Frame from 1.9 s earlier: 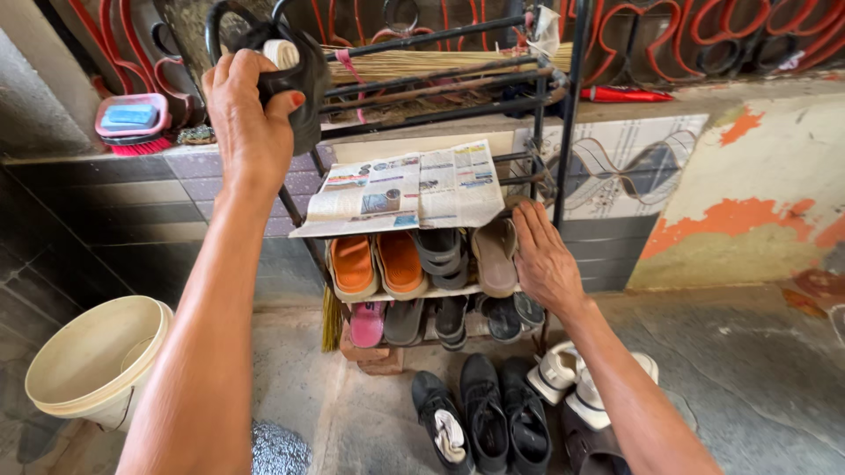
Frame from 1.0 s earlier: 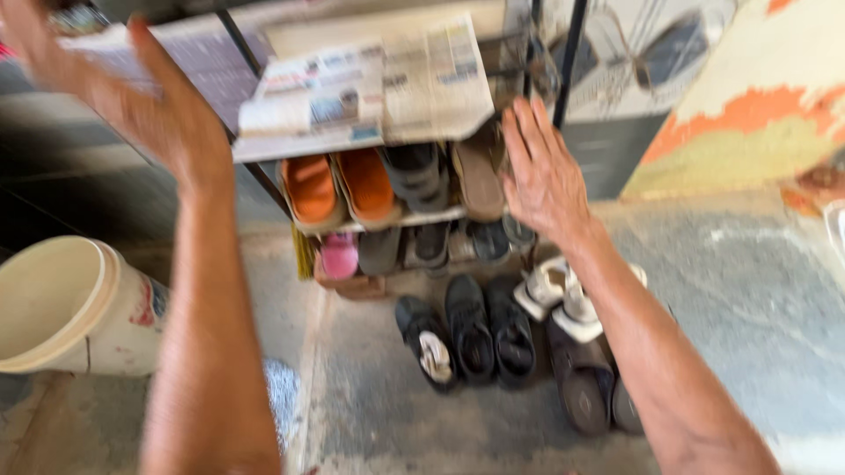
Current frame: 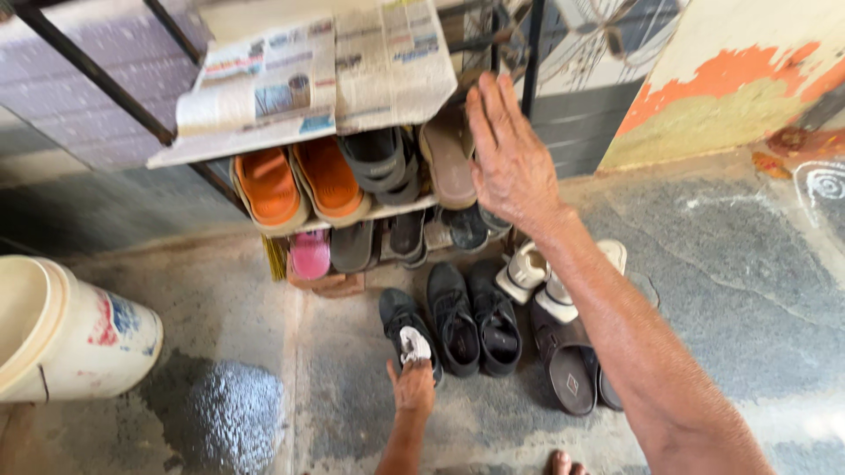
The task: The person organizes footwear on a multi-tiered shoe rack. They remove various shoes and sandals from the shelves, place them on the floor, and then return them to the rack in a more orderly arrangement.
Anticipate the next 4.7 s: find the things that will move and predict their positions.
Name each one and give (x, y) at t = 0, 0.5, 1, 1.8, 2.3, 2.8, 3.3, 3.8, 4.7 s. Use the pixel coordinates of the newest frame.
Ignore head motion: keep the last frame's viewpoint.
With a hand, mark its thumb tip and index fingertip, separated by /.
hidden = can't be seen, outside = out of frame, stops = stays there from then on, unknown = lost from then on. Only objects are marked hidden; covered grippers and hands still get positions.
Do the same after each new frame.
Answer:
black shoe with sock inside: (409, 334) (452, 345) hidden outside hidden hidden hidden hidden outside
black lace-up shoe: (453, 317) (453, 317) (453, 317) (453, 317) (453, 317) (453, 317) (453, 317) (476, 364) (253, 278)
left hand: (431, 377)/(426, 362) (451, 315)/(437, 293) unknown
right hand: (478, 158)/(476, 89) (484, 157)/(480, 78) (486, 155)/(482, 79) (489, 160)/(490, 81) (488, 163)/(485, 86) (491, 166)/(486, 90) (489, 169)/(487, 94) (496, 172)/(491, 95) (508, 162)/(501, 86)

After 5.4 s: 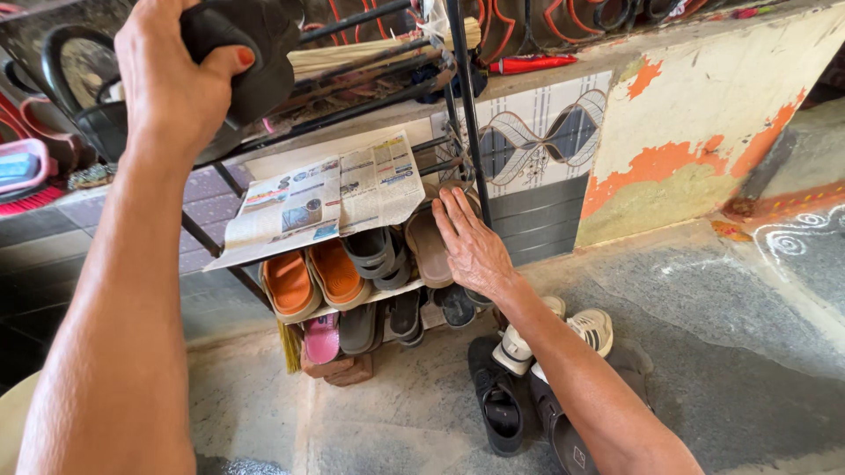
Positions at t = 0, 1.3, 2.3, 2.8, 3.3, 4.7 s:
black lace-up shoe: (244, 53) (260, 111) stops
black lace-up shoe: (496, 395) (496, 395) (496, 395) (496, 395) (481, 400) (320, 84)
left hand: (242, 59)/(203, 19) (329, 202)/(283, 165) (258, 284)/(204, 266) (271, 300)/(235, 269) (270, 292)/(230, 266) (266, 295)/(224, 270)
right hand: (455, 255)/(439, 200) (449, 253)/(430, 204) (442, 266)/(419, 210) (467, 326)/(466, 314) (495, 441)/(491, 430) (313, 89)/(341, 60)

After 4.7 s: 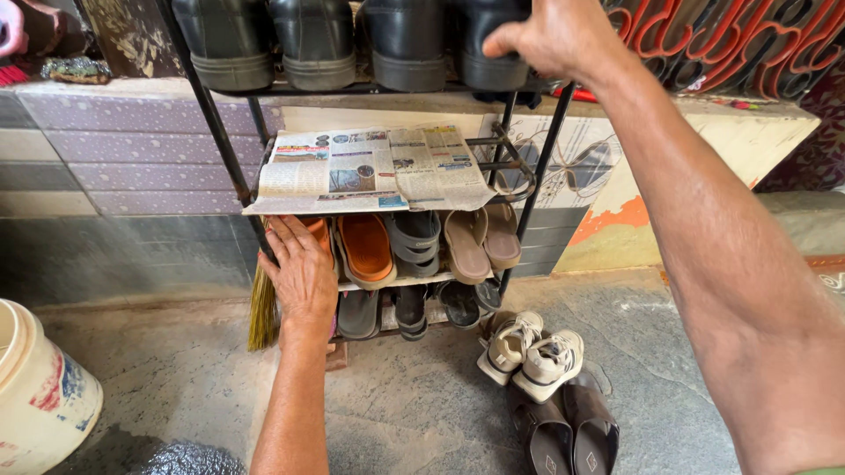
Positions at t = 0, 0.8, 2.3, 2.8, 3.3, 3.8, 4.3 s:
black lace-up shoe: (494, 42) (480, 56) stops
dark brown sandal: (591, 425) (591, 425) (598, 404) (630, 408) (545, 256) (333, 160) (297, 160)
left hand: (317, 251)/(282, 214) (316, 246)/(285, 209) (307, 264)/(284, 214) (308, 264)/(285, 214) (308, 263)/(278, 214) (308, 273)/(284, 218) (311, 269)/(284, 216)
right hand: (479, 45)/(510, 26) (490, 82)/(493, 36) (580, 432)/(581, 429) (656, 392)/(654, 386) (611, 214)/(599, 205) (376, 118)/(381, 130) (335, 123)/(340, 128)

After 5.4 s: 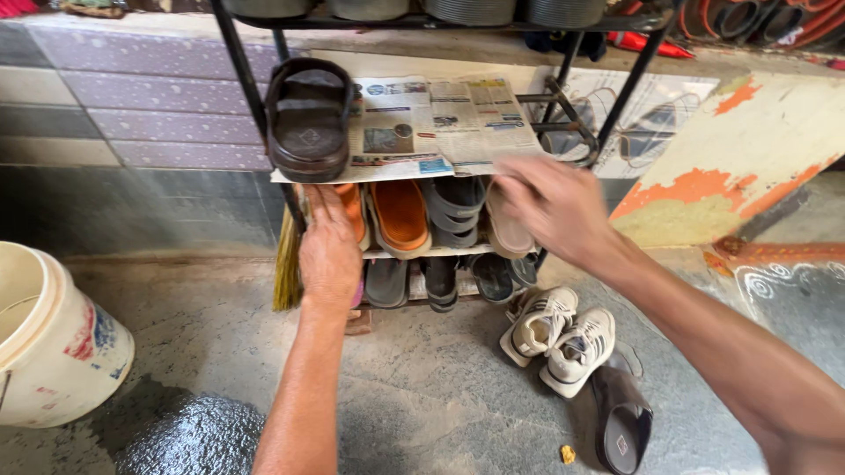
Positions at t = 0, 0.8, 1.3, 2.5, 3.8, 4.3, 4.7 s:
dark brown sandal: (621, 416) (621, 416) (647, 398) (681, 271) (385, 115) stops
left hand: (336, 226)/(316, 181) (334, 238)/(301, 177) (339, 235)/(306, 177) (336, 236)/(309, 179) (352, 249)/(309, 178) (336, 238)/(310, 178) (373, 236)/(317, 192)
right hand: (502, 183)/(499, 166) (622, 419)/(625, 373) (646, 416)/(632, 375) (689, 215)/(671, 173) (414, 73)/(405, 59) (440, 73)/(446, 52) (501, 205)/(513, 154)

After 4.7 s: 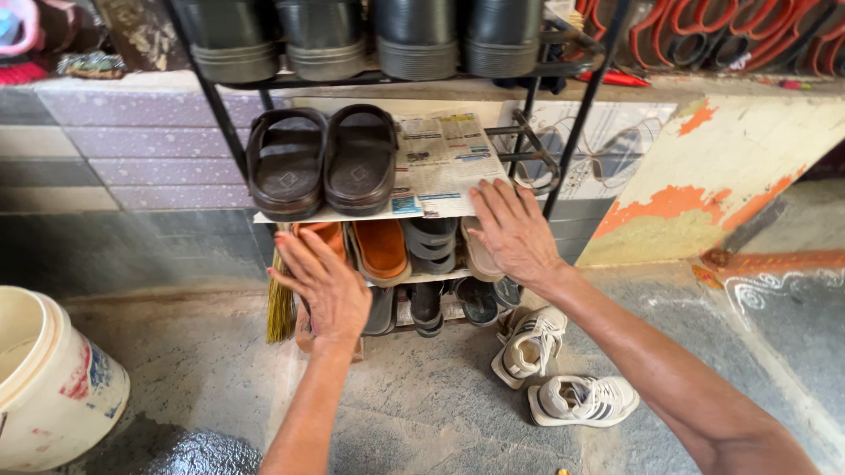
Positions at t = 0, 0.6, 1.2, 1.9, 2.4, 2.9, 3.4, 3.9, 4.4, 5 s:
white sneaker with black stripes: (582, 400) (582, 400) (583, 394) (542, 456) (601, 353) (530, 147) (511, 144) (520, 150) stops
white sneaker with black stripes: (529, 346) (529, 346) (529, 346) (529, 346) (529, 346) (529, 346) (529, 346) (528, 341) (523, 367) (512, 424)
left hand: (353, 265)/(300, 226) (413, 252)/(416, 212) stops
right hand: (469, 233)/(475, 186) (497, 247)/(488, 212) (544, 405)/(552, 378) (534, 455)/(532, 433) (684, 413)/(670, 376) (549, 159)/(559, 129) (521, 140)/(527, 106) (529, 365)/(515, 357) (517, 417)/(521, 411) (510, 435)/(509, 409)

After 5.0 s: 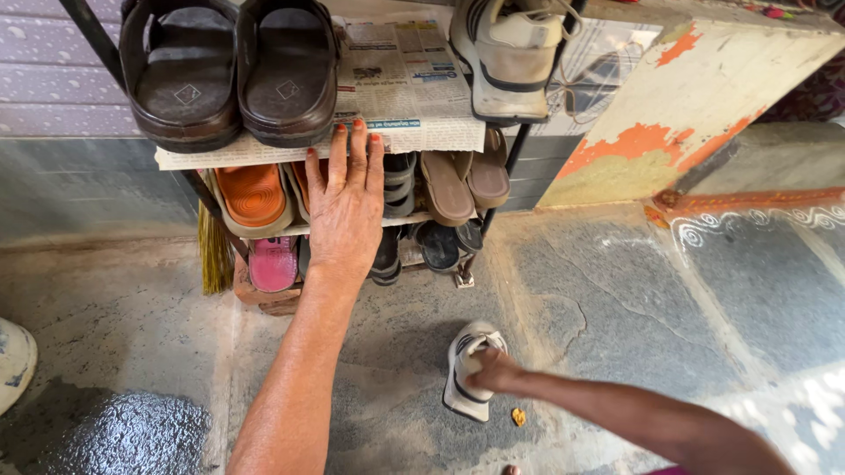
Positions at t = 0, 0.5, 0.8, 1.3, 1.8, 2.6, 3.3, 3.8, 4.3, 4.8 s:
white sneaker with black stripes: (473, 369) (527, 378) (547, 235) (427, 54) (424, 56) (434, 57) stops
dark grey rubber clog: (399, 177) (399, 177) (399, 177) (399, 177) (399, 177) (399, 177) (392, 192) (385, 220) (397, 370) (426, 370)
left hand: (364, 193)/(370, 137) (372, 194)/(376, 139) (366, 199)/(379, 135) (370, 196)/(372, 132) (369, 197)/(374, 134) (364, 188)/(373, 137) (358, 187)/(373, 136) (357, 183)/(370, 135) (347, 186)/(368, 133) (349, 189)/(368, 136)
right hand: (473, 382)/(472, 357) (559, 395)/(550, 374) (664, 287)/(649, 269) (449, 57)/(455, 24) (431, 55)/(432, 19) (465, 240)/(456, 232) (380, 210)/(392, 151) (398, 274)/(403, 244) (453, 418)/(424, 396) (392, 225)/(394, 185)

